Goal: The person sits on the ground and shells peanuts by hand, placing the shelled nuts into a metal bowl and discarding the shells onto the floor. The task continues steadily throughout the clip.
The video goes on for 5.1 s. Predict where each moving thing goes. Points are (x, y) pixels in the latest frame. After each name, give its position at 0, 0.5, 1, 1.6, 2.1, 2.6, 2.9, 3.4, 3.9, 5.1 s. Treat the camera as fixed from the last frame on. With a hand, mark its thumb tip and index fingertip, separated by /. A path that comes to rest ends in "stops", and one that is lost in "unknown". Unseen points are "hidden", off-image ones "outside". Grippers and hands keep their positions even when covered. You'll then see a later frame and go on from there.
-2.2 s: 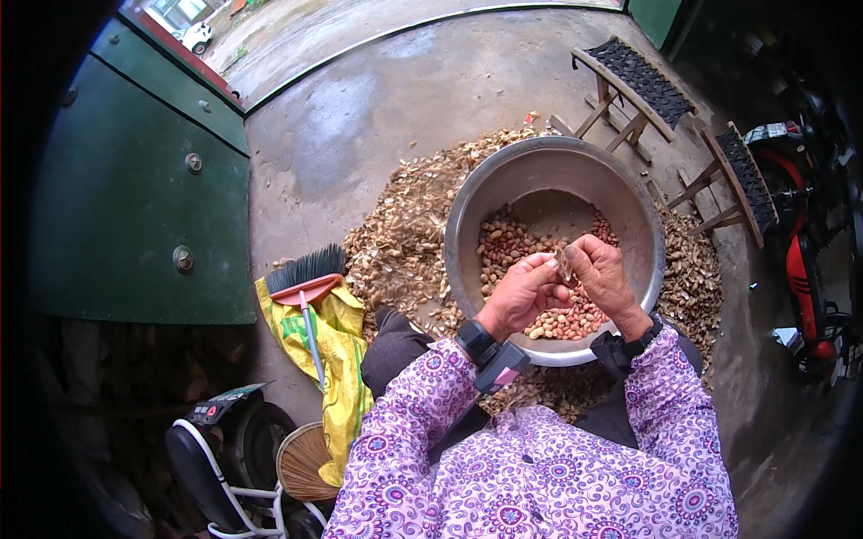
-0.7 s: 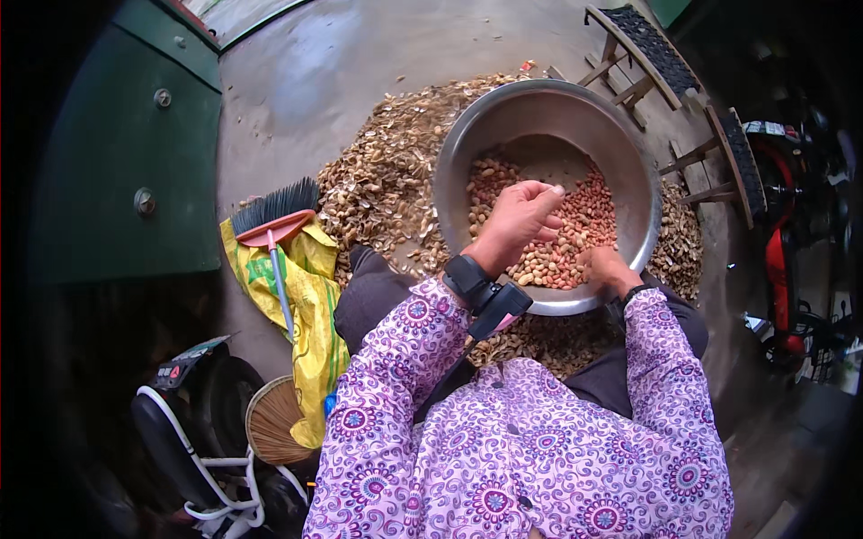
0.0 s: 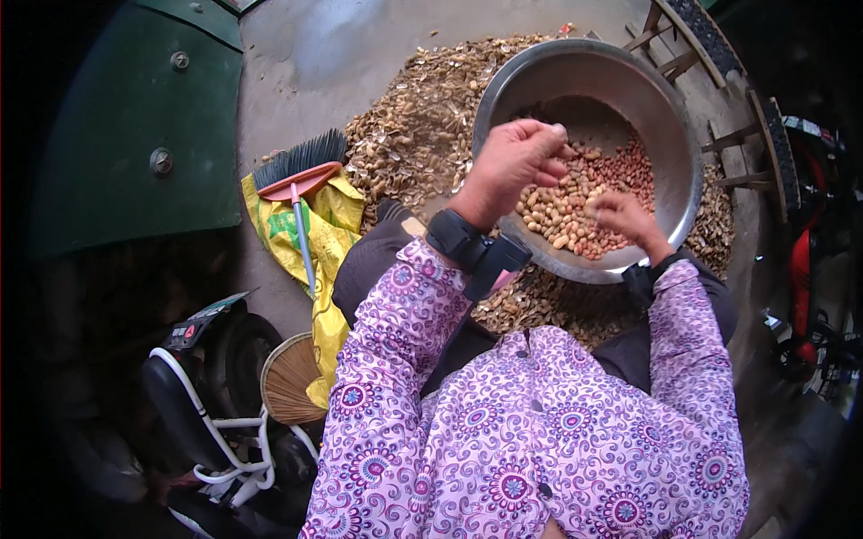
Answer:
tan peanut pod: (592, 206) (568, 194) (569, 183) (571, 180) (579, 185) (595, 190) (601, 187) (593, 179) (594, 177) hidden
left hand: (560, 131)/(566, 146) (564, 179)/(566, 181) (559, 172)/(560, 175) (564, 172)/(573, 172) (582, 195)/(585, 186) (591, 198)/(597, 195) (598, 195)/(603, 193) (601, 191)/(596, 188) (587, 167)/(591, 172) (573, 225)/(567, 223)
right hand: (593, 217)/(591, 215) (585, 193)/(572, 193) (586, 179)/(577, 182) (585, 171)/(570, 176) (586, 178)/(570, 181) (582, 218)/(554, 156) (586, 199)/(558, 170) (601, 161)/(580, 179) (610, 171)/(589, 171) (610, 223)/(608, 214)

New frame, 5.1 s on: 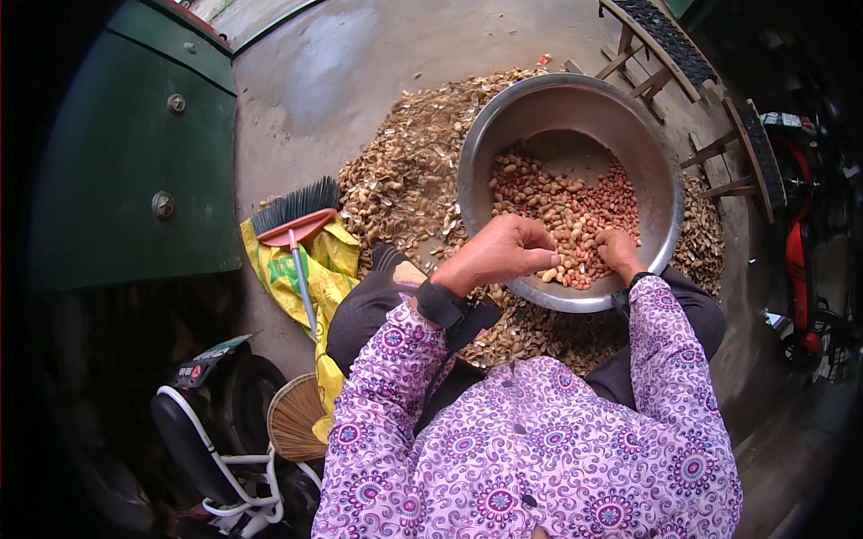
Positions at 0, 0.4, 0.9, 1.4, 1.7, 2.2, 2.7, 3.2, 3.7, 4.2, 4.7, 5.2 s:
tan peanut pod: hidden hidden (566, 220) (569, 222) (547, 203) (512, 199) (507, 208) (496, 211) (492, 207) (531, 206) (568, 212) (586, 220)
left hand: (557, 261)/(552, 259) (550, 261)/(546, 258) (551, 250)/(546, 240) (575, 233)/(563, 224) (551, 214)/(548, 203) (516, 211)/(515, 198) (509, 221)/(508, 210) (498, 224)/(497, 213) (495, 218)/(496, 207) (530, 211)/(533, 202) (567, 218)/(566, 218) (593, 233)/(589, 229)
right hand: (598, 250)/(596, 241) (587, 252)/(591, 246) (569, 218)/(568, 227) (579, 215)/(569, 220) (561, 261)/(560, 259) (555, 267)/(560, 268) (541, 255)/(537, 252) (533, 253)/(532, 253) (546, 240)/(550, 241) (567, 222)/(559, 229) (572, 210)/(571, 225) (593, 217)/(603, 229)

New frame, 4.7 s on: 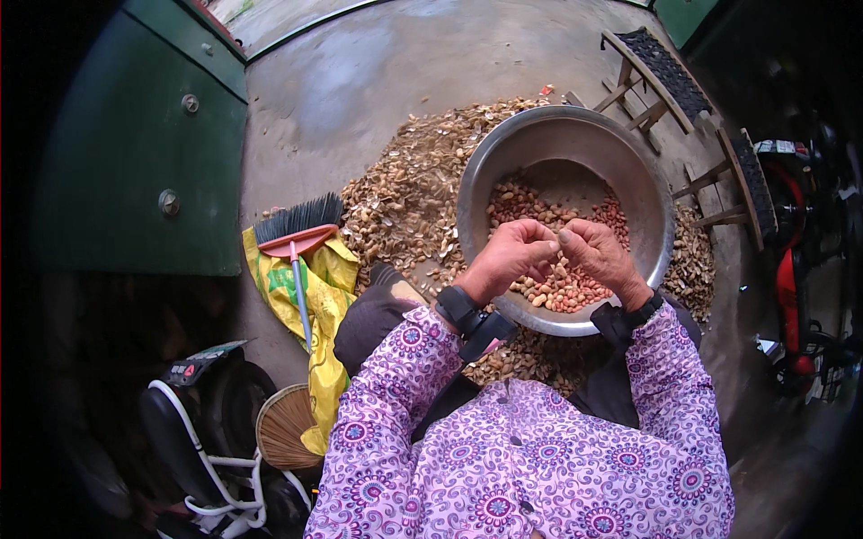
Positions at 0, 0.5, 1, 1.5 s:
tan peanut pod: (560, 239) (577, 247) (591, 245) (595, 242)
left hand: (558, 244)/(557, 244) (582, 259)/(579, 256) (586, 251)/(587, 249) (586, 243)/(591, 241)
right hand: (563, 237)/(562, 251) (583, 244)/(593, 256) (597, 236)/(598, 250) (602, 228)/(600, 247)

